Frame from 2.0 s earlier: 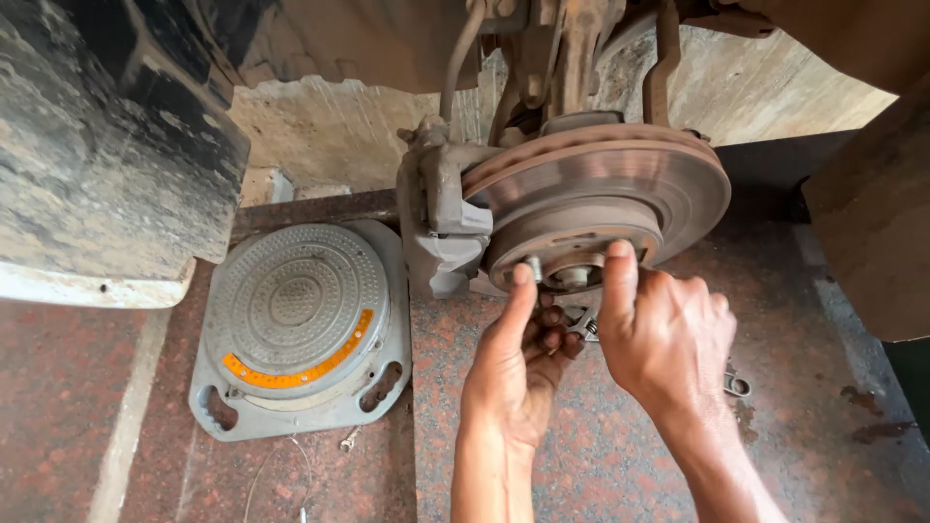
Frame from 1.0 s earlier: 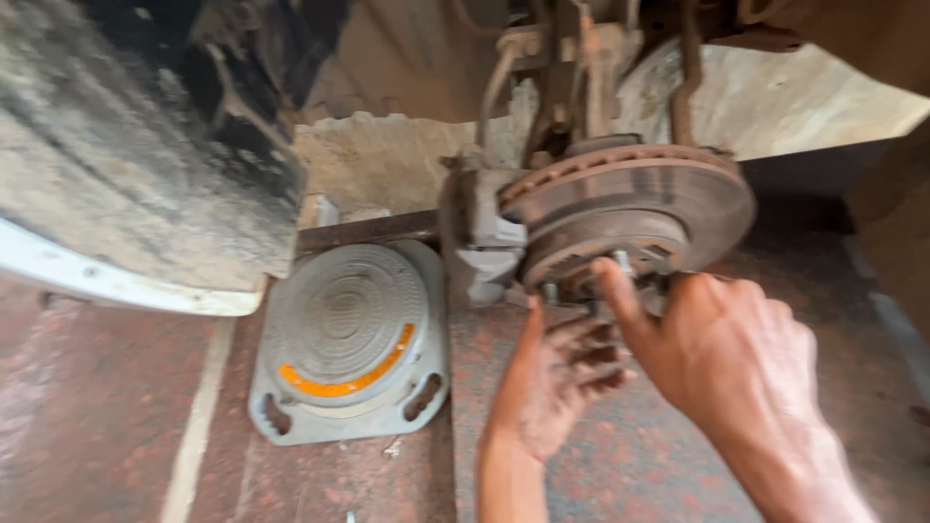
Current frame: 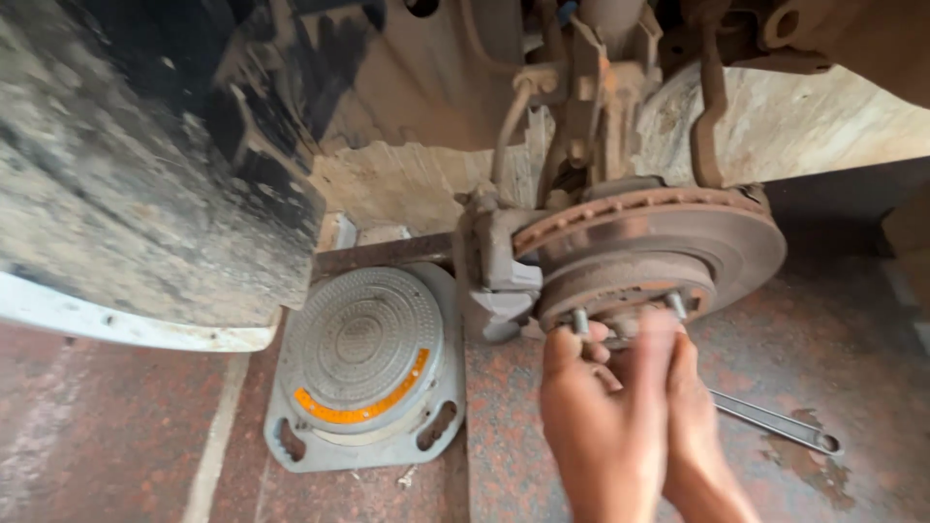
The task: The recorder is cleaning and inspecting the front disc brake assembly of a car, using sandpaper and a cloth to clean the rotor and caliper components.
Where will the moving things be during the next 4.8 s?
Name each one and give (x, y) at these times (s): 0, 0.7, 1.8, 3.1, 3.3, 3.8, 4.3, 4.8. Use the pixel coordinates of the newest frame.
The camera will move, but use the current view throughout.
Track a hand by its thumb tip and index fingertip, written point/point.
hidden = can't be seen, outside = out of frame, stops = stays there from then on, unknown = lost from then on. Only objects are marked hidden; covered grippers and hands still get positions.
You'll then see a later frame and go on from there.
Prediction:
left hand: (657, 317)/(595, 335) (571, 326)/(619, 354) (515, 328)/(392, 248) (494, 356)/(437, 219) (463, 330)/(417, 219) (347, 212)/(351, 170) (395, 228)/(401, 200) (365, 171)/(378, 162)
right hand: (685, 338)/(654, 334) (676, 305)/(693, 371) (664, 447)/(682, 425) (647, 476)/(686, 444) (649, 472)/(686, 441) (657, 463)/(693, 434) (657, 467)/(680, 446) (651, 472)/(673, 453)

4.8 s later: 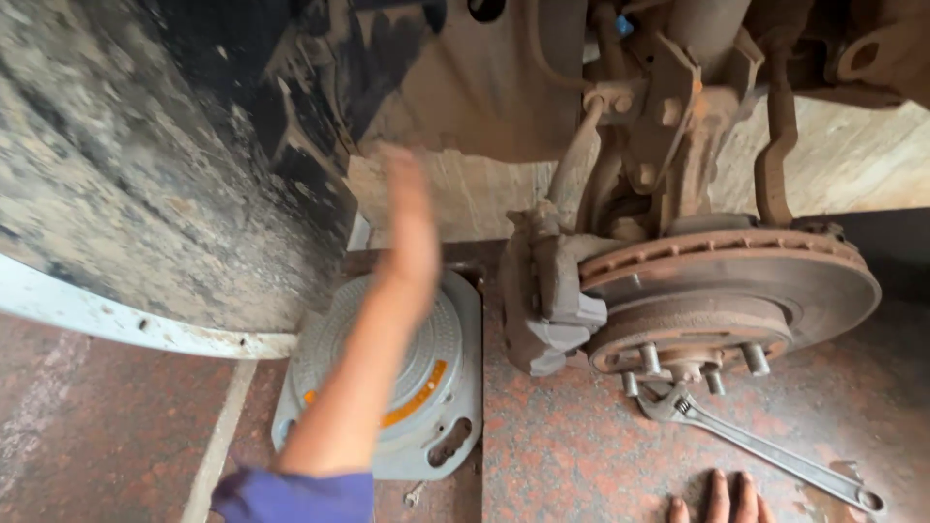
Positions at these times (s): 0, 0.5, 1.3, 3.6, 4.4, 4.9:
left hand: (430, 170)/(432, 159) (402, 245)/(423, 211) (486, 272)/(464, 231) (572, 354)/(502, 215) (551, 327)/(479, 209) (515, 358)/(484, 262)
right hand: (682, 495)/(707, 477) (680, 490)/(700, 468) (684, 504)/(686, 497) outside outside outside

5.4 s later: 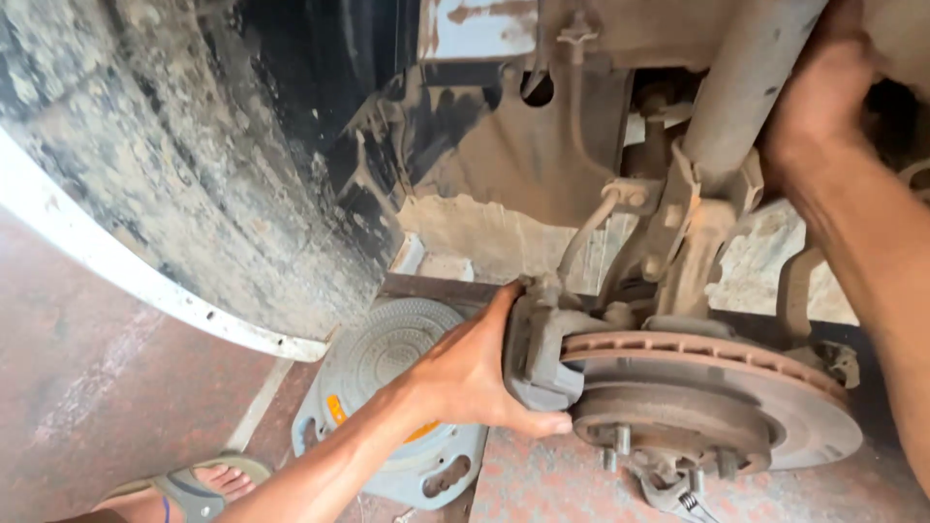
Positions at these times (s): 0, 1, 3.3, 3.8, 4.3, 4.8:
left hand: (552, 432)/(519, 282) (574, 449)/(537, 290) (556, 437)/(528, 276) (558, 438)/(527, 275) (560, 446)/(533, 275) (567, 447)/(520, 292)
right hand: (832, 17)/(791, 28) outside/(909, 352) unknown

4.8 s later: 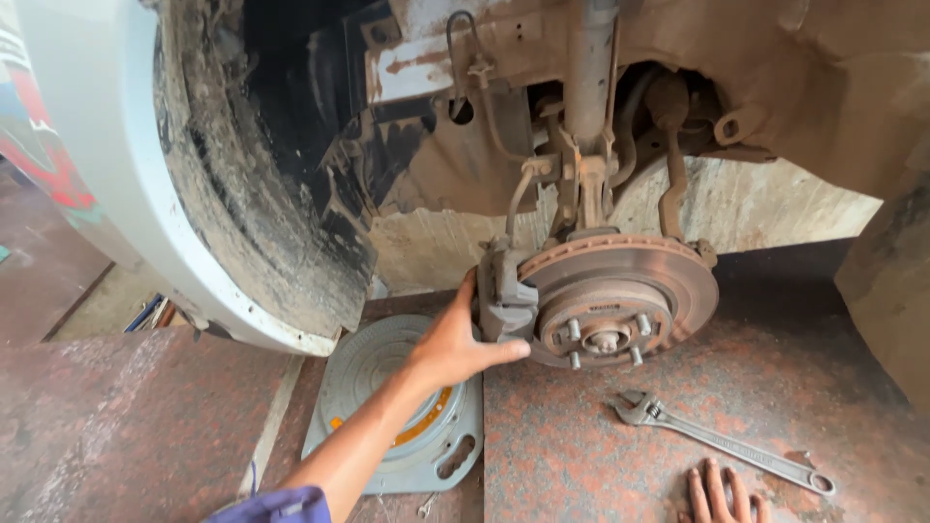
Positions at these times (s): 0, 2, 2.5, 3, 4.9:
left hand: (524, 351)/(470, 255) (512, 361)/(464, 266) (510, 364)/(472, 288) (511, 359)/(474, 289) (506, 367)/(468, 261)

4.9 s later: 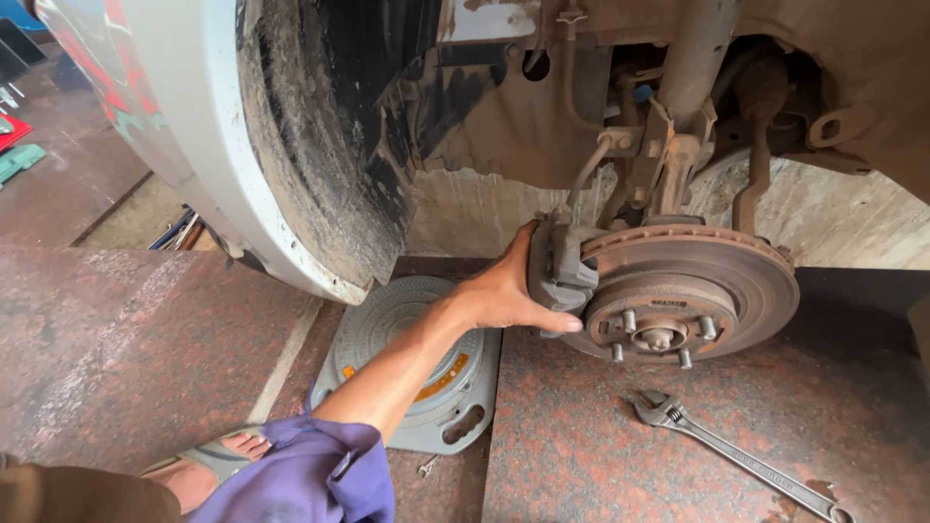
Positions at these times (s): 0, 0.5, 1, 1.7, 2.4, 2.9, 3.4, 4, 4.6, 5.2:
rusty brake rotor with wheel studs: (674, 295) (674, 295) (674, 295) (674, 295) (674, 295) (674, 295) (674, 295) (674, 295) (674, 295) (654, 294)
green-backed sandpaper piece: hidden hidden (567, 497) (779, 330) (730, 280) (764, 330) (752, 334) (750, 293) (760, 276) (743, 361)
left hand: (565, 334)/(532, 215) (559, 332)/(538, 222) (563, 329)/(543, 222) (574, 356)/(531, 248) (621, 406)/(570, 385) (634, 419)/(579, 373) (611, 454)/(555, 391) (585, 481)/(544, 396) (591, 477)/(562, 393) (617, 348)/(588, 379)

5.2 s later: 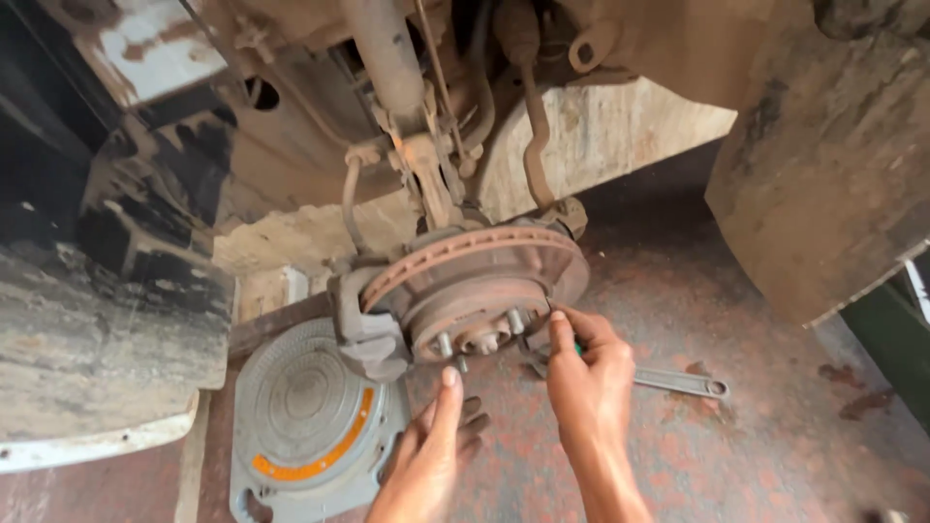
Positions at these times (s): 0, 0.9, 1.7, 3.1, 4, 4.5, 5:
rusty brake rotor with wheel studs: (475, 295) (478, 288) (489, 298) (477, 284) (390, 314) stops
green-backed sandpaper piece: (573, 337) (491, 282) (589, 321) (517, 286) (484, 281) (475, 303) (522, 302)
left hand: (457, 369)/(459, 390) (445, 382)/(472, 381) (443, 365)/(489, 367) (491, 370)/(486, 355) (371, 467)/(350, 406) (391, 469)/(380, 404) (364, 460)/(356, 410)
right hand: (562, 309)/(560, 300) (500, 330)/(497, 298) (558, 336)/(565, 317) (519, 314)/(519, 276) (466, 326)/(455, 295) (485, 331)/(484, 296) (500, 330)/(499, 300)

